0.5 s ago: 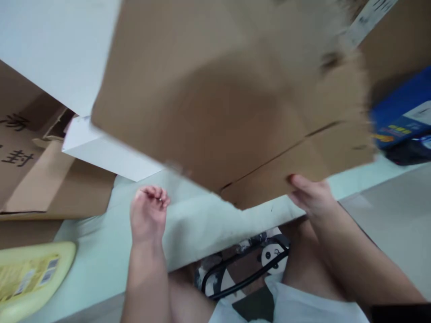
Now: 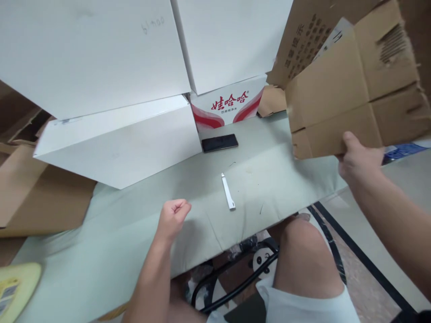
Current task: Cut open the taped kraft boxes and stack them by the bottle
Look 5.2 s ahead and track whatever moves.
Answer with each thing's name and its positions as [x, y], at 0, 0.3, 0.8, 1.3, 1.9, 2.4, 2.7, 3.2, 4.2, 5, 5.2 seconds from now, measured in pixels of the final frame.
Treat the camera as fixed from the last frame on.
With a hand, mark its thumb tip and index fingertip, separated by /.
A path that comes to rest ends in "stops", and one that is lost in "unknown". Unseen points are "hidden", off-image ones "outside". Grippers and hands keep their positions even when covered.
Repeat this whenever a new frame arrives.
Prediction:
kraft box with torn tape patch: [354, 94] [319, 104] [276, 115] [276, 115] [276, 115] hidden hidden hidden hidden hidden hidden
kraft box with rounded tabs: [40, 193] [40, 193] [40, 193] [40, 193] [46, 209] [124, 258] [156, 257] [177, 247] [189, 217] [183, 193] [184, 183]
left hand: [190, 204]/[175, 217] [195, 201]/[182, 210] [129, 230]/[109, 250] outside outside outside [85, 227]/[99, 211] [125, 203]/[112, 215] [147, 197]/[148, 195] [175, 223]/[160, 191] [152, 207]/[145, 189]

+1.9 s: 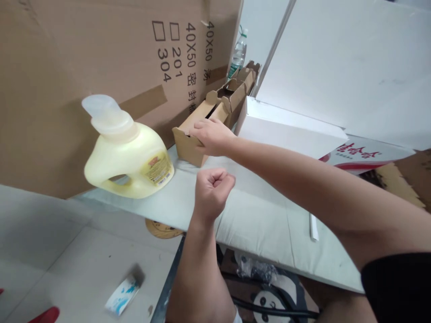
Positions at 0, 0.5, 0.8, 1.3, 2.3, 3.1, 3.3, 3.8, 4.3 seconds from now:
kraft box with rounded tabs: [198, 135] [250, 203] [260, 219] [282, 224] [283, 209] [280, 188] [287, 181] [295, 203] [290, 195]
left hand: [231, 178]/[212, 194] [216, 164]/[208, 174] [275, 169]/[264, 163] [286, 170]/[268, 171] [287, 175]/[284, 174] [290, 207]/[291, 177] [295, 186]/[280, 168] [300, 186]/[287, 180] [337, 203]/[300, 163]
right hand: [198, 146]/[194, 142] [290, 249]/[294, 252] [311, 287]/[316, 277] [367, 251]/[345, 242] [337, 234]/[335, 219] [356, 210]/[326, 196] [361, 215]/[337, 191] [369, 216]/[342, 192] [348, 207]/[330, 197]

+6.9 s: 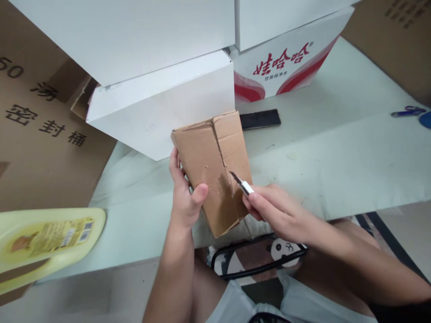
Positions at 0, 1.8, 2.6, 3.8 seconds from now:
white utility knife: [245, 187] [267, 167] [263, 175] [244, 189]
left hand: [205, 190]/[178, 147] [192, 186]/[172, 150] [195, 181]/[172, 151] [211, 187]/[180, 149]
right hand: [245, 191]/[259, 214] [252, 173]/[253, 157] [259, 174]/[265, 181] [245, 203]/[259, 213]

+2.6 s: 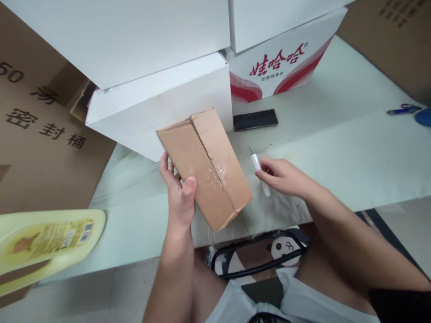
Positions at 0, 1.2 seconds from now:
white utility knife: [260, 174] [240, 188]
left hand: [192, 181]/[170, 152] [207, 187]/[177, 149]
right hand: [256, 173]/[262, 180] [241, 202]/[254, 211]

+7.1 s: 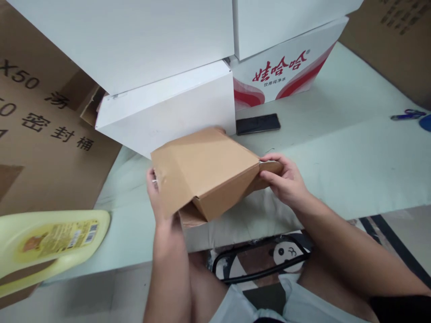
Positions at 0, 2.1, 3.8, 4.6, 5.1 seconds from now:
kraft box with rounded tabs: [207, 175] [206, 172] [356, 77] stops
kraft box with notched flaps: [90, 108] [90, 108] [90, 108] [90, 108] [125, 176]
right hand: [256, 174]/[255, 163] [269, 159]/[275, 150] [327, 98]/[324, 97] [98, 196]/[81, 194] [134, 209]/[142, 204]

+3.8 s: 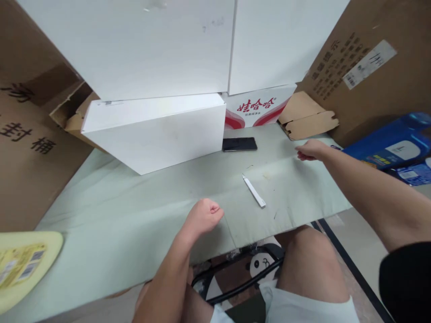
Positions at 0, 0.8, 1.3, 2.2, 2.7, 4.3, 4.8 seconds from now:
kraft box with notched flaps: [74, 117] [74, 117] [100, 187] [209, 202] [215, 205] [236, 181] [229, 192]
white utility knife: [255, 191] [255, 191] [255, 191] [255, 191] [255, 191] [259, 170] [247, 181]
left hand: [218, 214]/[207, 213] [170, 221]/[154, 234] [178, 272]/[152, 288] [176, 192]/[162, 183] [195, 186]/[188, 170] [213, 188]/[225, 204] [222, 198]/[222, 181]
right hand: [290, 133]/[288, 131] [67, 208]/[42, 206] [113, 223]/[122, 217] [238, 211]/[228, 195] [235, 241]/[218, 206] [253, 186]/[244, 164] [247, 196]/[234, 181]

